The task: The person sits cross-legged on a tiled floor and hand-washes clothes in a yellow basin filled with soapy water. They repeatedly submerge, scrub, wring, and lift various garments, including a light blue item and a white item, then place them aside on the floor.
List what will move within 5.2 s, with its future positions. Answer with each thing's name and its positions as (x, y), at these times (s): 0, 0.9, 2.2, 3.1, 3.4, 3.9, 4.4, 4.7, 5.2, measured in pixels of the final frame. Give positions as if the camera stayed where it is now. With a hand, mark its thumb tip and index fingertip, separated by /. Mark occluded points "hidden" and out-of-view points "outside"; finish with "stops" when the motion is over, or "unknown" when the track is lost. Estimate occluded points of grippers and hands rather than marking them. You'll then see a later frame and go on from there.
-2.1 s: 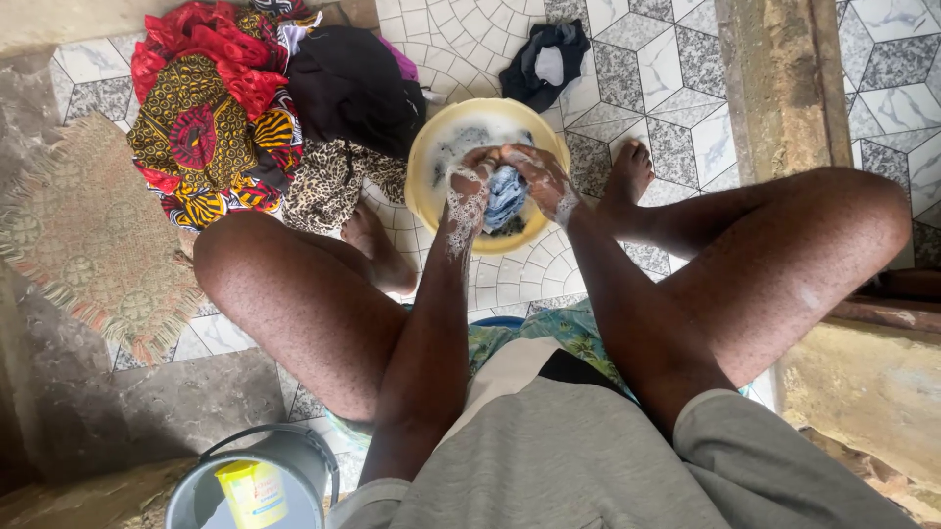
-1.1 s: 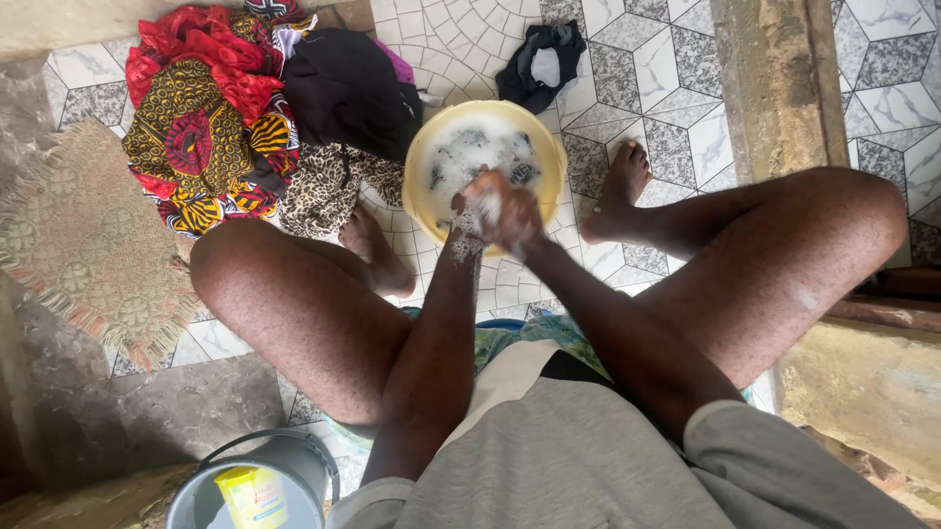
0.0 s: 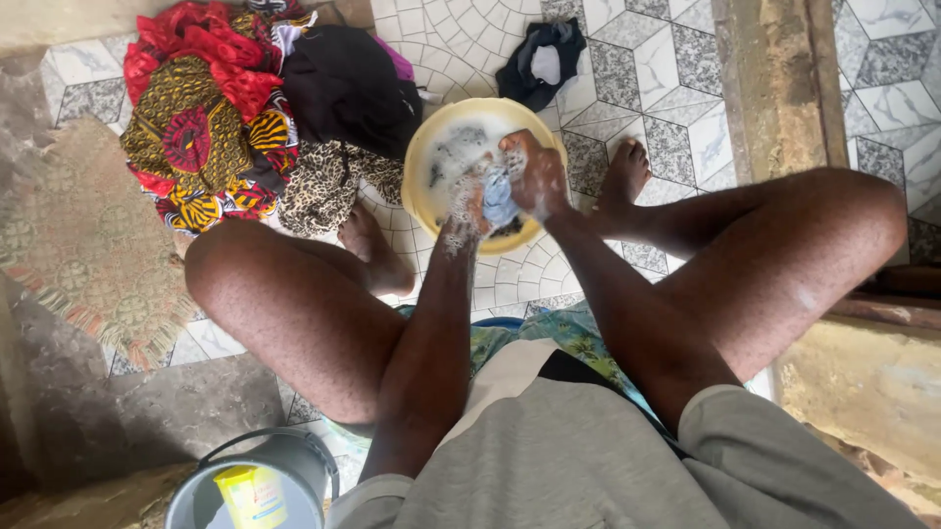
light blue garment: (498, 198) (495, 189) hidden (487, 213) (487, 241) (492, 238) (491, 191) (479, 218) (485, 236)
left hand: (484, 173)/(491, 164) (456, 179)/(454, 180) (472, 203)/(477, 208) (473, 205)/(481, 205) (474, 206)/(482, 206) (474, 201)/(483, 201) (461, 196)/(472, 197) (472, 201)/(483, 202) (476, 205)/(487, 205)
right hand: (489, 161)/(490, 146) (538, 180)/(533, 168) (482, 225)/(482, 209) (448, 241)/(450, 214) (469, 204)/(470, 189) (473, 192)/(481, 190) (500, 175)/(501, 176) (472, 208)/(478, 200) (463, 203)/(473, 185)

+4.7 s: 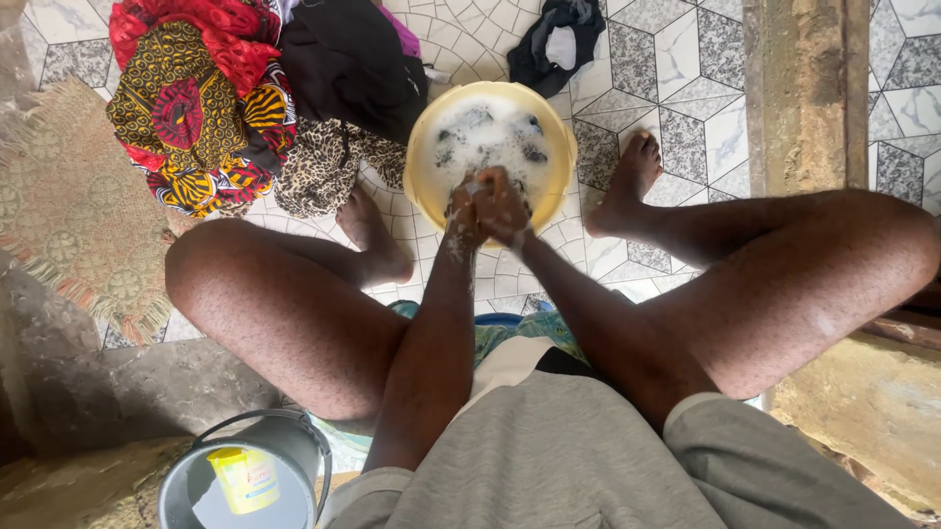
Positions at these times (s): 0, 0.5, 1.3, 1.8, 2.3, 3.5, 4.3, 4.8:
light blue garment: (484, 195) (489, 214) (490, 209) (506, 176) hidden (515, 142) (507, 160) (503, 170)
left hand: (477, 178)/(488, 178) (481, 182)/(493, 182) (493, 165)/(506, 167) (519, 166)/(526, 180) (486, 144)/(491, 147) (505, 151)/(503, 123) (506, 173)/(505, 154) (497, 173)/(489, 159)
right hand: (476, 185)/(483, 177) (468, 180)/(478, 161) (479, 166)/(479, 169) (555, 169)/(503, 137) (507, 168)/(479, 116) (523, 176)/(524, 146) (508, 167)/(500, 134) (501, 172)/(508, 134)

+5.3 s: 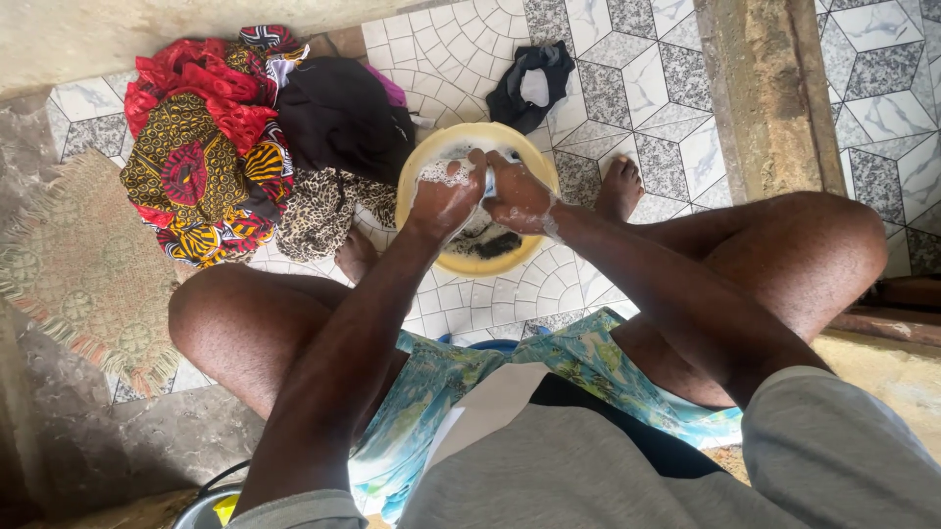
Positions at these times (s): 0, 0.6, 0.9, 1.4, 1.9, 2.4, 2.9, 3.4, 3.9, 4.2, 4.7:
light blue garment: (490, 182) (483, 172) (471, 144) (474, 138) (485, 147) (489, 112) (452, 151) (480, 146) (479, 143) (458, 151) (453, 156)
left hand: (468, 183)/(469, 160) (465, 197)/(454, 151) (474, 168)/(450, 129) (460, 133)/(455, 128) (435, 124)/(432, 143) (398, 134)/(391, 138) (411, 97)/(405, 93) (481, 123)/(478, 108) (416, 149)/(402, 141) (436, 132)/(454, 134) (434, 113)/(456, 116)
right hand: (491, 204)/(483, 164) (479, 196)/(475, 154) (487, 161)/(497, 138) (509, 142)/(505, 139) (529, 121)/(538, 116) (611, 57)/(612, 78) (518, 195)/(509, 183) (487, 139)/(494, 133) (528, 135)/(536, 125) (490, 185)/(490, 185) (515, 114)/(466, 130)

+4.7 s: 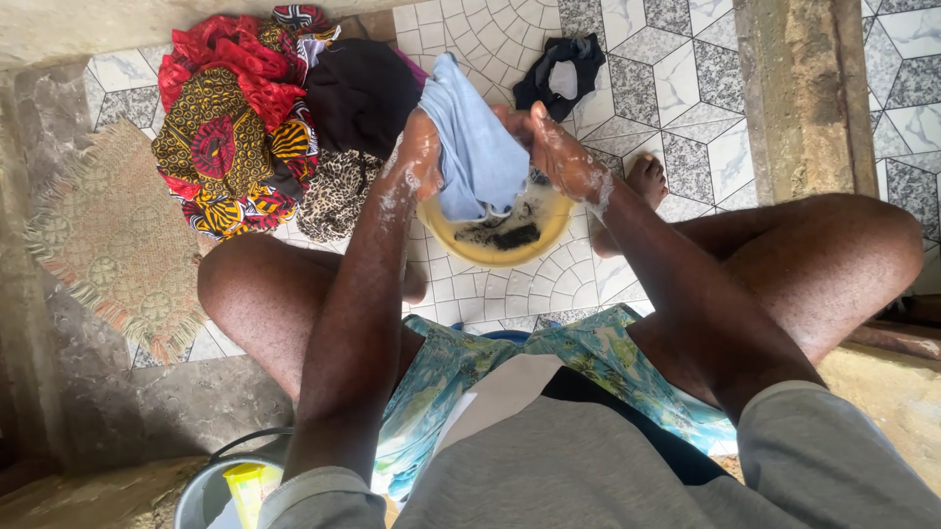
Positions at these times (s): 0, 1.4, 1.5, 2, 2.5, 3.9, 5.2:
light blue garment: (475, 144) (511, 168) (500, 178) (512, 183) (517, 136) (524, 205) (503, 151)
left hand: (458, 99)/(479, 104) (515, 131)/(526, 136) (519, 132)/(528, 139) (528, 135)/(535, 143) (470, 96)/(501, 104) (524, 122)/(525, 125) (515, 114)/(520, 124)
right hand: (540, 103)/(489, 117) (514, 123)/(511, 134) (469, 204)/(468, 189) (485, 146)/(506, 157) (551, 76)/(566, 114) (480, 160)/(490, 154) (472, 187)/(466, 186)

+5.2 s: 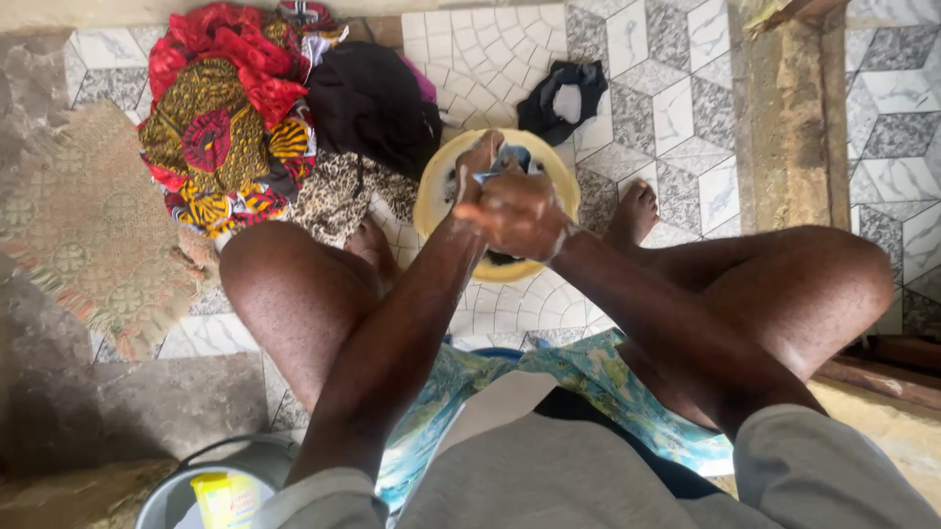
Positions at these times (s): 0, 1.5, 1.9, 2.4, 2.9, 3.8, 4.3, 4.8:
light blue garment: (507, 165) (526, 145) (537, 120) (539, 117) (520, 137) (524, 131) (534, 129) (519, 184)
left hand: (521, 130)/(523, 139) (472, 94)/(496, 113) (444, 85)/(470, 83) (435, 74)/(460, 75) (431, 80)/(498, 85) (467, 111)/(461, 95) (458, 101)/(455, 95) (477, 185)/(466, 191)
right hand: (476, 198)/(470, 197) (593, 84)/(581, 113) (686, 56)/(644, 67) (673, 51)/(641, 61) (590, 107)/(577, 102) (577, 104)/(568, 117) (599, 89)/(584, 94) (545, 154)/(546, 121)

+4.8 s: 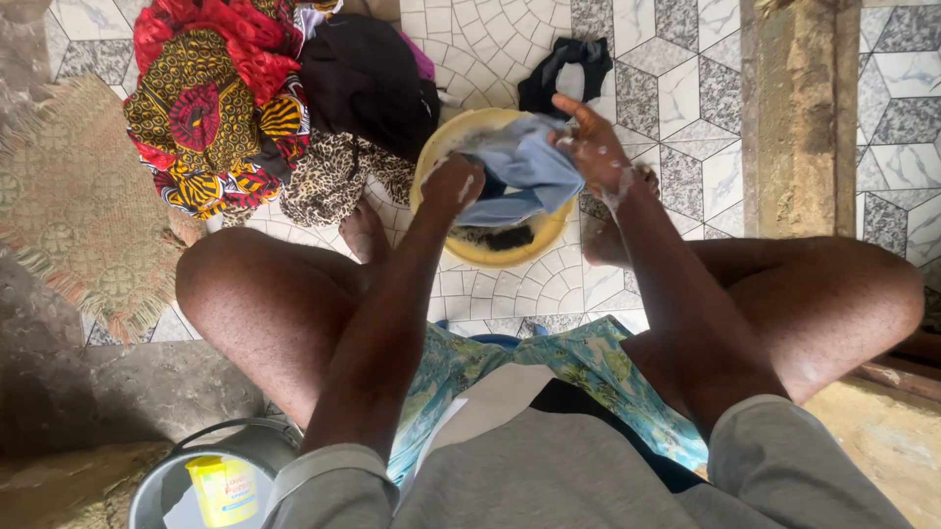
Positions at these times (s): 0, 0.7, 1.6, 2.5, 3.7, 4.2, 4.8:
light blue garment: (522, 169) (490, 192) (494, 249) (485, 242) (485, 225) stops
left hand: (478, 169)/(467, 175) (495, 230)/(472, 198) (489, 230)/(475, 223) (478, 209)/(493, 210) (473, 205)/(488, 207) (480, 204)/(495, 206) (481, 207)/(496, 209)
right hand: (551, 139)/(553, 102) (481, 209)/(485, 176) (487, 203)/(494, 188) (480, 211)/(487, 196) (476, 229)/(474, 223) (479, 225)/(480, 210) (484, 224)/(477, 222)

